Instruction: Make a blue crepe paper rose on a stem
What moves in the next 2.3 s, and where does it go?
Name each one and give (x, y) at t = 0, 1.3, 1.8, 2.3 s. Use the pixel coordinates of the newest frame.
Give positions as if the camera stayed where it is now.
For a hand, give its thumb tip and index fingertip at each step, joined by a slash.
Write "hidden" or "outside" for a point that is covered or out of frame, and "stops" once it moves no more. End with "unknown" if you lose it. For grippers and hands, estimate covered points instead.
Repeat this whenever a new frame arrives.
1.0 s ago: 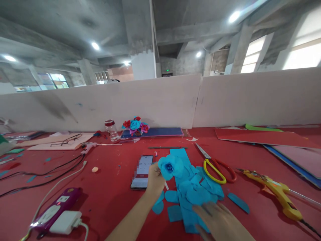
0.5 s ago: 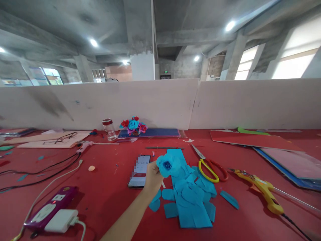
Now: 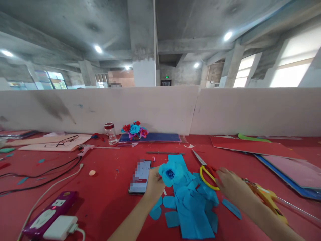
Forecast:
scissors with red and yellow handles: (207, 171) hidden (195, 199) (191, 204)

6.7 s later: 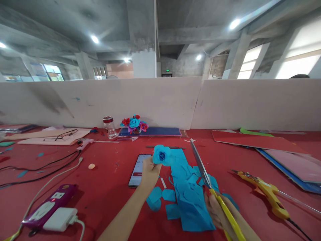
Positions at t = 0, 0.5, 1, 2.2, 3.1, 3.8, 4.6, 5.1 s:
blue crepe paper rose on a stem: (161, 156) (168, 163) (168, 166) (166, 160) (175, 175) (172, 174) (174, 177) (177, 179)
scissors with red and yellow handles: (211, 191) (220, 173) (203, 172) (197, 174) (208, 175) stops
left hand: (161, 161)/(154, 168) (164, 164)/(160, 170) (165, 167)/(162, 172) (165, 162)/(160, 172) (169, 172)/(174, 174) (169, 172)/(174, 175) (172, 173)/(177, 177) (171, 174)/(171, 183)
right hand: (207, 196)/(207, 204) (217, 161)/(209, 177) (200, 172)/(208, 176) (200, 177)/(200, 177) (195, 167)/(180, 167) (189, 176)/(183, 172) (191, 172)/(182, 169) (181, 182)/(178, 178)

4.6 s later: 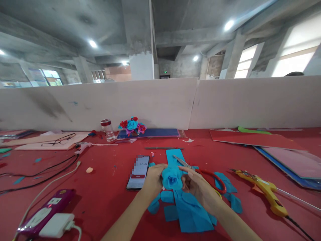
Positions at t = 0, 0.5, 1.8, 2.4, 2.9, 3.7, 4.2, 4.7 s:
blue crepe paper rose on a stem: (172, 178) (174, 180) (173, 181) (180, 180) (190, 162) (189, 162) (187, 183) (182, 182)
left hand: (170, 174)/(174, 178) (169, 175)/(169, 184) (172, 166)/(181, 171) (170, 164)/(177, 162) (184, 188)/(185, 189) (188, 193)/(189, 194) (177, 182)/(178, 190) (171, 169)/(176, 168)
right hand: (188, 172)/(180, 170) (179, 182)/(175, 179) (186, 184)/(178, 183) (185, 182)/(184, 189) (188, 171)/(187, 171) (188, 172)/(186, 173) (184, 187)/(193, 199) (189, 184)/(188, 192)

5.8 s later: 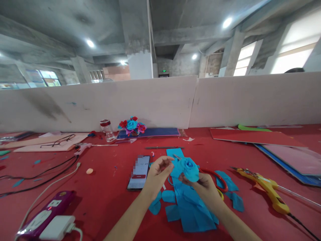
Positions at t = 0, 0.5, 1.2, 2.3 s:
blue crepe paper rose on a stem: (189, 168) (182, 169) (182, 169) (191, 159)
left hand: (174, 164)/(175, 162) (181, 174)/(176, 172) (178, 175)/(177, 176) (170, 168)/(171, 165)
right hand: (185, 178)/(183, 180) (181, 181)/(180, 183) (181, 183)/(176, 182) (189, 170)/(187, 169)

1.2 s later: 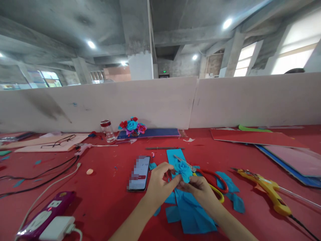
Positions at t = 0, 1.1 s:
blue crepe paper rose on a stem: (183, 170) (191, 160)
left hand: (178, 176)/(177, 177) (170, 169)/(171, 166)
right hand: (182, 185)/(177, 183) (190, 171)/(187, 170)

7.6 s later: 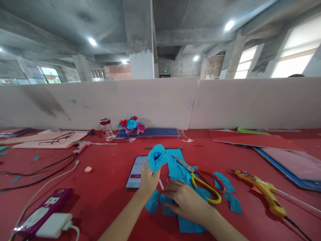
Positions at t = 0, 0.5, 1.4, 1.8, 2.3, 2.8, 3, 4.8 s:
blue crepe paper rose on a stem: (157, 157) (155, 157) (169, 173) (176, 183) (174, 183) (174, 182) (175, 183) (172, 152)
blue crepe paper petal: hidden hidden (185, 172) (186, 176) (186, 178) (186, 180) (187, 180) hidden
left hand: (162, 162)/(164, 165) (160, 162)/(163, 161) (166, 171)/(168, 175) (168, 177)/(175, 171) (170, 178)/(176, 170) (168, 177)/(175, 170) (168, 178)/(174, 168) (177, 167)/(176, 173)

